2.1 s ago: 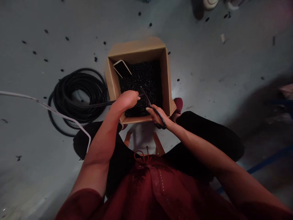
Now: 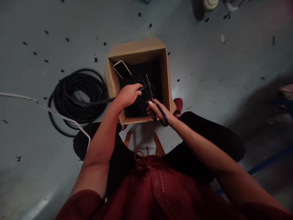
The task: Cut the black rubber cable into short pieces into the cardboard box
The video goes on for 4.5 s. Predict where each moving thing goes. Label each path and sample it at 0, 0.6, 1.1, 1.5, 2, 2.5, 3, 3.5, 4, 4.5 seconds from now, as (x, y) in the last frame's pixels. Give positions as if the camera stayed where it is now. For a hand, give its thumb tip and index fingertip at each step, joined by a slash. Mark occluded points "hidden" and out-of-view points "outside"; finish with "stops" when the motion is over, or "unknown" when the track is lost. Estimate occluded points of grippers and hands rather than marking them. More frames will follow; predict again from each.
long black rubber cable: (139, 89) (139, 91) (138, 93) (137, 95) (140, 85) (141, 87) (140, 89) (137, 92) (137, 89) (138, 83)
left hand: (140, 93)/(144, 89) (138, 96)/(138, 94) (137, 96)/(136, 97) (136, 98)/(135, 99) (139, 87)/(141, 85) (140, 89)/(143, 86) (139, 91)/(142, 89) (135, 94)/(138, 93) (135, 91)/(137, 91) (137, 86)/(140, 84)
right hand: (148, 102)/(147, 104) (150, 101)/(153, 104) unknown

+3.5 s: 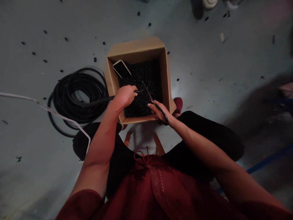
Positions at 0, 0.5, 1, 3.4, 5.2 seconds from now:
long black rubber cable: (137, 92) (137, 88) (138, 83) (138, 93) (140, 89)
left hand: (135, 94)/(138, 93) (135, 91)/(137, 90) (136, 86)/(139, 84) (136, 95)/(138, 96) (141, 92)/(143, 90)
right hand: (148, 105)/(152, 108) (147, 103)/(150, 108) (147, 102)/(147, 103) unknown

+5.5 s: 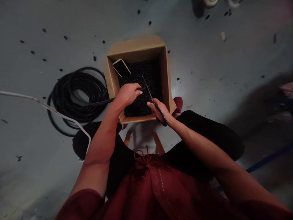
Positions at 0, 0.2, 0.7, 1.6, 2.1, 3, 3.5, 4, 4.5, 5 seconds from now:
long black rubber cable: (139, 89) (138, 89) (138, 89) (144, 84) (144, 84) (142, 79) (140, 81) (139, 80) (140, 85) (141, 90)
left hand: (140, 92)/(141, 90) (139, 92)/(141, 91) (137, 91)/(140, 90) (143, 87)/(149, 82) (145, 90)/(152, 84) (140, 84)/(146, 81) (143, 88)/(145, 81) (139, 84)/(142, 81) (139, 88)/(143, 89) (142, 92)/(143, 96)
right hand: (147, 103)/(151, 107) (147, 104)/(151, 108) (147, 102)/(152, 106) (149, 97)/(152, 101) (148, 100)/(150, 102) (147, 101)/(149, 103) (147, 101)/(150, 102) (145, 104)/(147, 102) (144, 106)/(146, 102) (147, 104)/(149, 106)

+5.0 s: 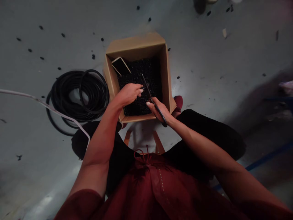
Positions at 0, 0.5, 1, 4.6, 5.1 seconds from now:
black-handled scissors: (152, 100) (149, 107) (148, 111) hidden hidden
long black rubber cable: (141, 89) (138, 94) (137, 91) outside (71, 160)
left hand: (142, 91)/(142, 95) (139, 97)/(138, 102) (138, 93)/(138, 95) unknown
right hand: (147, 103)/(149, 105) (143, 109)/(147, 111) (143, 110)/(145, 114) unknown

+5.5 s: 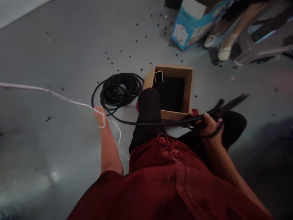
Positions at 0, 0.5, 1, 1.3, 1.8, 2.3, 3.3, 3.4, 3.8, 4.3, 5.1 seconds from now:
black-handled scissors: hidden (201, 115) (205, 110) (203, 109) (187, 120) (182, 118) (182, 117) (182, 117) (181, 117) (180, 116) (180, 119)
long black rubber cable: (137, 123) (180, 120) (171, 117) (181, 114) (173, 103) (175, 108) (175, 109) (175, 109) (174, 107) (173, 105) (174, 107)
left hand: (107, 105)/(104, 102) (177, 124)/(180, 116) (164, 120)/(168, 116) (178, 117)/(180, 113) (173, 106)/(174, 102) (175, 109)/(177, 108) (175, 110)/(177, 108) (175, 110)/(177, 108) (175, 109)/(175, 107) (173, 107)/(174, 104) (174, 109)/(176, 107)

